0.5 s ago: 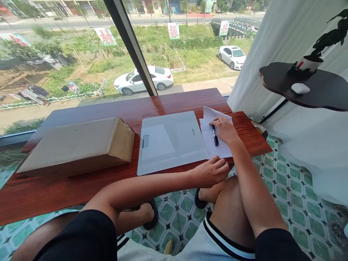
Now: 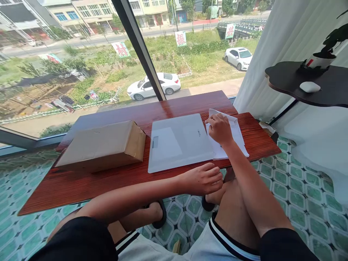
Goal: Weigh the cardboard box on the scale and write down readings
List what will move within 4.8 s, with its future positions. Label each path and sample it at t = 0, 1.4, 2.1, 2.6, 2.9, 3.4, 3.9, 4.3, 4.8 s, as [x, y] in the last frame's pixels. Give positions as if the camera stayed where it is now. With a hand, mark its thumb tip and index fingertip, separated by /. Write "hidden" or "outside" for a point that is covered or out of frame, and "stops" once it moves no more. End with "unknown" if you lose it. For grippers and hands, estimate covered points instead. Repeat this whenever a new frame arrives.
brown cardboard box: [104, 146] [104, 146] [104, 146] [102, 147] [102, 147] [98, 147] [88, 137] [113, 124] [152, 118]
left hand: [218, 184]/[220, 181] [61, 149]/[73, 134] [67, 148]/[57, 142] [71, 149]/[76, 149] [70, 150]/[75, 149] [65, 149]/[70, 148] [49, 148]/[50, 137] [73, 142]/[70, 127] [111, 131]/[117, 117]
right hand: [213, 124]/[206, 124] [156, 137]/[156, 136] [121, 148]/[140, 132] [114, 150]/[128, 136] [118, 150]/[127, 137] [115, 152]/[123, 136] [119, 140]/[125, 123] [146, 122]/[148, 114] [189, 105]/[188, 120]

